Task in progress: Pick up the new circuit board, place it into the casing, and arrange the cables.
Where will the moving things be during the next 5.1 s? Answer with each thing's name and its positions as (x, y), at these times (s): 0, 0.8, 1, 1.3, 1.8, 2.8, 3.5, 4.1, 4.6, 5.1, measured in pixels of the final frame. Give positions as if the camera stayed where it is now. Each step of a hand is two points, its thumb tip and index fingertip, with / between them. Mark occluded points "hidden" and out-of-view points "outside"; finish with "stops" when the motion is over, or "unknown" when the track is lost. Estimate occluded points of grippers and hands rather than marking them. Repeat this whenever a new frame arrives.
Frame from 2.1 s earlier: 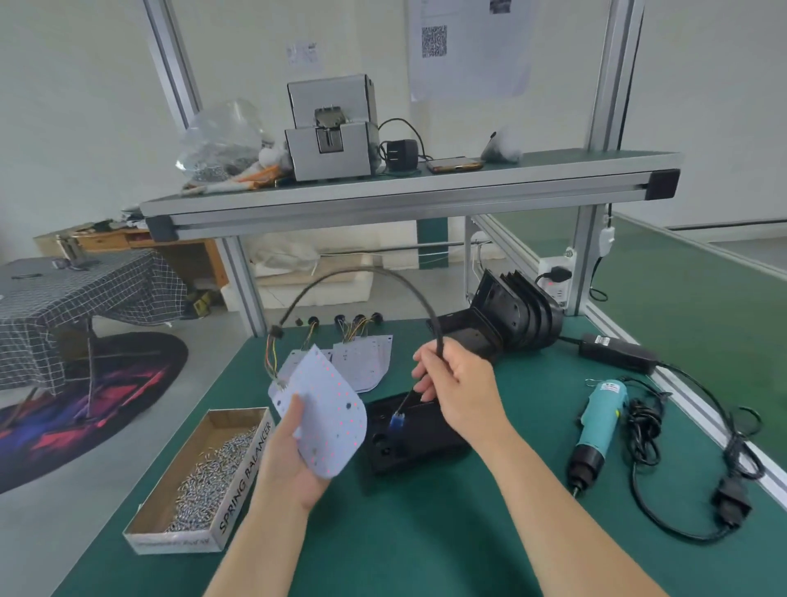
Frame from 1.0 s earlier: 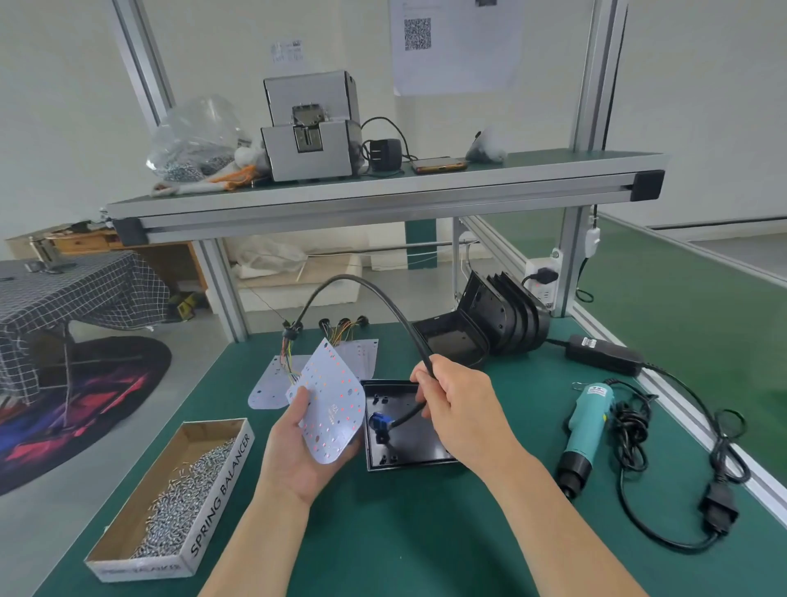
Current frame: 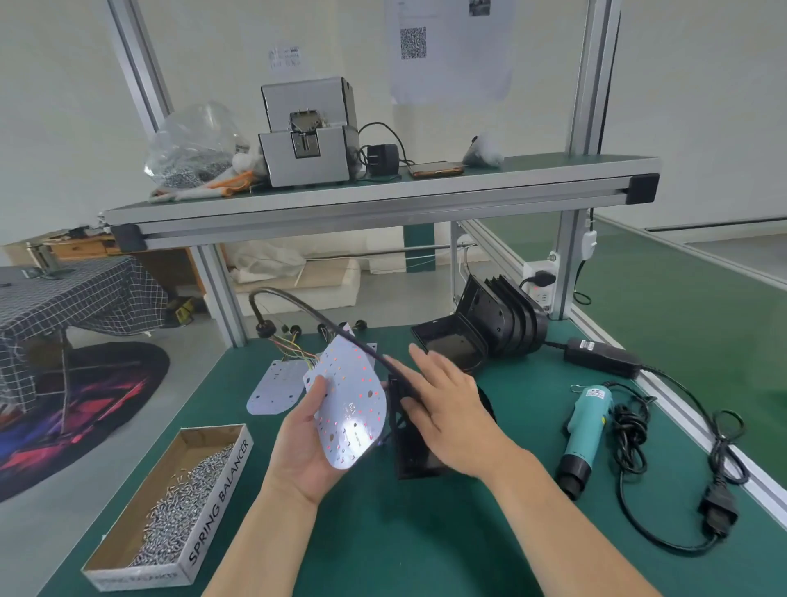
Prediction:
white LED circuit board with cable: (348, 399) (394, 433) (358, 428) (337, 442) (358, 477) (355, 443) (375, 527) (365, 534) (377, 551) (354, 521)
black plastic casing: (433, 428) (440, 437) (400, 430) (378, 456) (410, 482) (411, 471) outside outside outside outside
left hand: (330, 375)/(361, 375) (383, 398)/(405, 401) (347, 392)/(375, 395) (324, 406)/(350, 407) (362, 438)/(378, 435) (330, 393)/(368, 398) (379, 471)/(412, 469) (371, 490)/(404, 494) (385, 494)/(413, 508) (351, 474)/(371, 482)
right hand: (408, 395)/(390, 353) (409, 376)/(419, 356) (447, 361)/(441, 388) (514, 393)/(517, 398) (393, 283)/(387, 295) (415, 369)/(418, 375) (446, 418)/(448, 420) (441, 464)/(445, 468) (457, 455)/(458, 468) (441, 426)/(417, 446)

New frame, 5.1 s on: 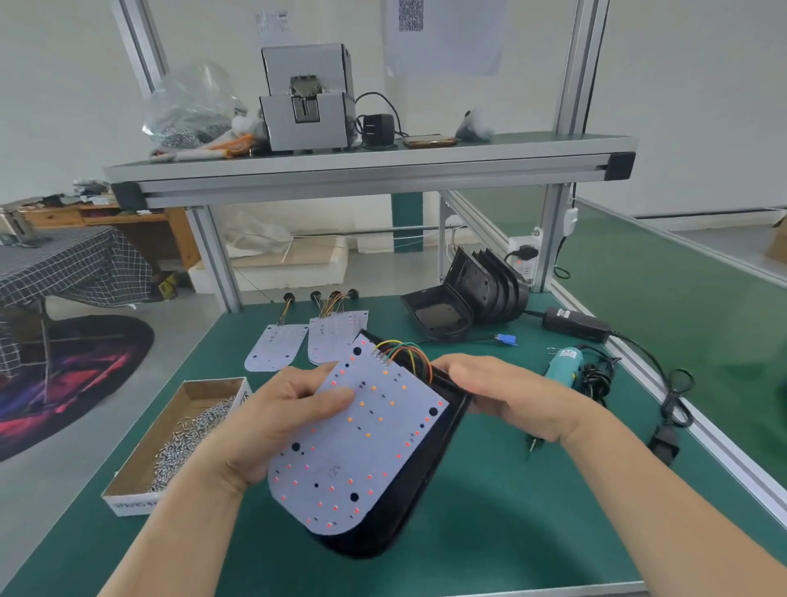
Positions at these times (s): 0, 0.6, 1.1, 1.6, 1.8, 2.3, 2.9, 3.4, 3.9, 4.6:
white LED circuit board with cable: (357, 437) (377, 437) (383, 450) (398, 419) (396, 433) (385, 452) (381, 444) (386, 444) (389, 424) hidden
black plastic casing: (391, 455) (397, 441) (403, 450) (402, 453) (393, 457) (389, 455) (382, 448) (387, 449) (391, 428) (373, 431)
left hand: (355, 397)/(371, 409) (365, 375)/(360, 392) (364, 370)/(348, 406) (365, 384)/(374, 391) (369, 388)/(368, 370) (363, 378)/(335, 336) (365, 381)/(356, 363) (378, 387)/(368, 358) (383, 379)/(372, 349) (357, 411)/(369, 389)
right hand: (431, 364)/(410, 382) (469, 332)/(436, 347) (417, 391)/(432, 364) (433, 355)/(438, 370) (426, 365)/(435, 380) (471, 354)/(457, 345) (422, 396)/(402, 392) (419, 385)/(415, 384) (424, 377)/(418, 372) (426, 427)/(377, 377)

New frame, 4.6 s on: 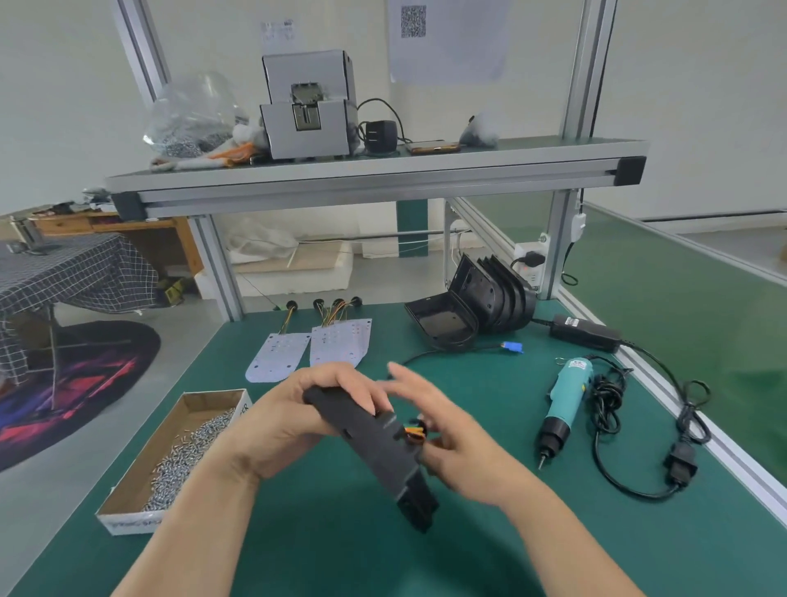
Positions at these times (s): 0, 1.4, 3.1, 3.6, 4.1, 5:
black plastic casing: (374, 453) (365, 450) hidden hidden (362, 442) (420, 447)
left hand: (357, 431)/(370, 408) (362, 409)/(349, 423) unknown
right hand: (430, 445)/(379, 392) (385, 368)/(409, 401) (406, 361)/(413, 385) (393, 374)/(388, 361) (396, 378)/(388, 363) (429, 396)/(429, 365)

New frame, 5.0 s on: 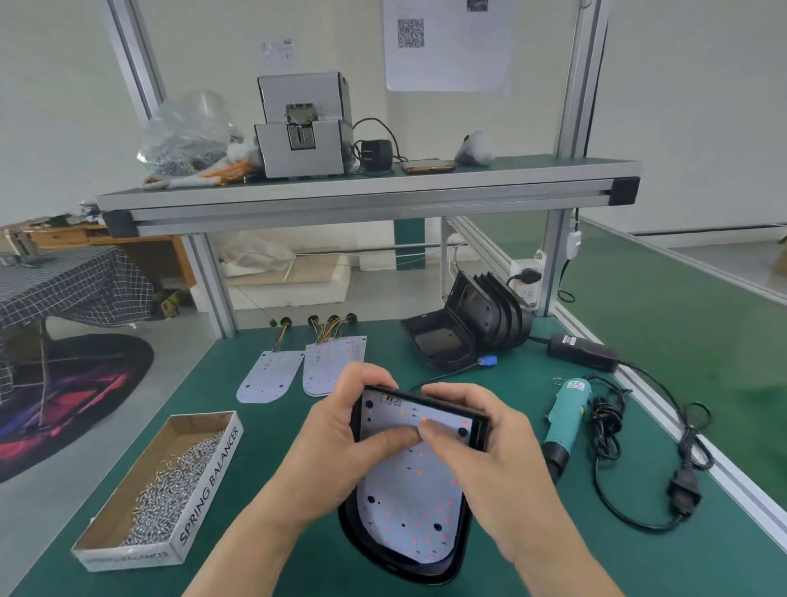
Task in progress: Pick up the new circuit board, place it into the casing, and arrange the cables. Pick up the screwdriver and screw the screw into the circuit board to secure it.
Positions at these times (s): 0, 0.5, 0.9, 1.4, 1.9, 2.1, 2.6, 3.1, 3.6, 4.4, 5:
white LED circuit board with cable: (413, 474) (407, 448) (405, 463) (411, 464) (412, 465) (412, 466) (412, 466) (414, 466) (415, 467) (418, 456) (418, 456)
black plastic casing: (412, 481) (410, 452) (407, 463) (414, 465) (414, 466) (414, 466) (415, 467) (415, 466) (417, 466) (417, 458) (417, 458)
teal electric screwdriver: (564, 425) (564, 425) (564, 425) (564, 425) (564, 425) (564, 425) (564, 425) (564, 425) (564, 425) (560, 423) (559, 390)
left hand: (421, 430)/(395, 392) (412, 401)/(387, 364) (400, 419)/(377, 376) (200, 450)/(212, 437) (185, 471)/(199, 471) (180, 466)/(192, 459) (169, 461)/(180, 462) (162, 464)/(171, 460) (311, 418)/(312, 416) (426, 448)/(423, 443) (426, 445)/(418, 443)
right hand: (422, 425)/(422, 393) (424, 404)/(441, 363) (430, 452)/(430, 457) (436, 451)/(439, 440) (436, 451)/(438, 443) (437, 451)/(439, 442) (437, 452)/(439, 441) (436, 452)/(438, 441) (438, 455)/(438, 452) (538, 432)/(587, 387) (566, 343)/(532, 341)

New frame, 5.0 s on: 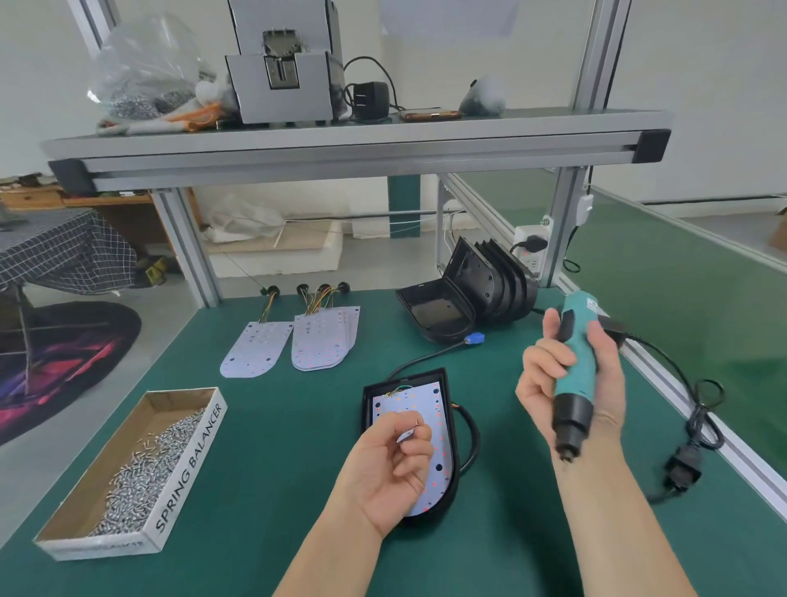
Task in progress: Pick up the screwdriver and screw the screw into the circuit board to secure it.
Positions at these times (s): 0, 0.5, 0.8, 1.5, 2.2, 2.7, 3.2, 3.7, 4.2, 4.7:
teal electric screwdriver: (575, 369) (545, 333) (548, 326) (545, 330) (553, 312) (513, 299) (499, 308) (480, 307) (481, 308) (532, 307)
small silver screw: (406, 434) (423, 418) (424, 410) (424, 410) (423, 389) hidden hidden hidden hidden hidden
left hand: (426, 427)/(416, 424) (424, 425)/(425, 417) (423, 420)/(428, 418) (421, 419)/(427, 414) (419, 396)/(424, 405) (440, 412)/(416, 412) (445, 411)/(426, 406) (445, 410)/(425, 409) (444, 411)/(428, 410) (415, 409)/(414, 403)
right hand: (584, 317)/(546, 315) (512, 303)/(529, 315) (510, 299)/(522, 319) (510, 302)/(520, 319) (520, 288)/(528, 305) (481, 286)/(491, 305) (465, 298)/(477, 317) (450, 299)/(465, 319) (450, 304)/(469, 323) (489, 285)/(497, 301)

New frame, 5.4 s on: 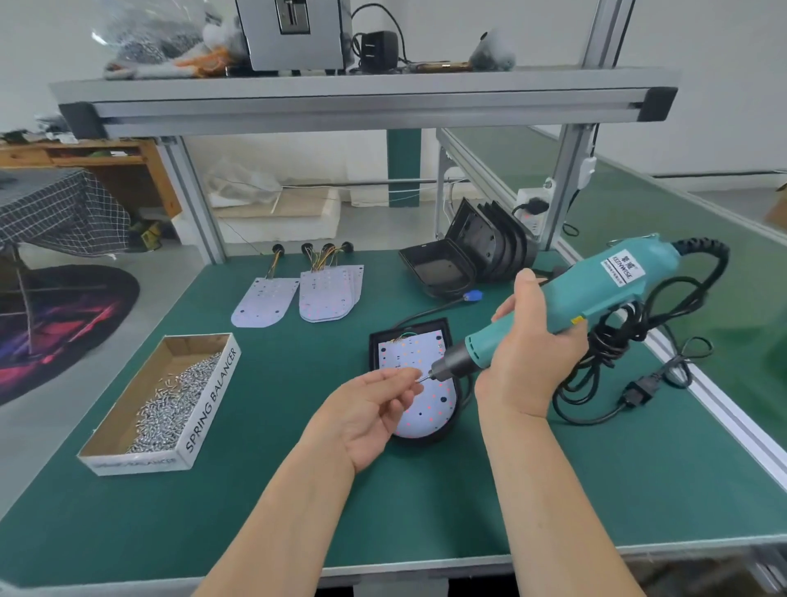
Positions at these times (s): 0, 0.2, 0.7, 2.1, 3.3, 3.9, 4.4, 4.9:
teal electric screwdriver: (563, 302) (569, 301) (576, 300) (572, 298) (590, 300) (589, 298) (588, 296) (575, 293)
small silver screw: (419, 380) (424, 377) (417, 379) (423, 367) (432, 364) (433, 371) (439, 373) (438, 379)
left hand: (413, 379)/(418, 379) (413, 388)/(426, 381) (414, 378)/(420, 382) (422, 371)/(411, 372) (426, 375)/(432, 365) (428, 378)/(432, 367) (433, 381)/(438, 371) (434, 389)/(441, 383)
right hand: (522, 273)/(530, 293) (527, 272)/(533, 290) (531, 270)/(539, 285) (536, 263)/(547, 281) (555, 266)/(562, 285) unknown

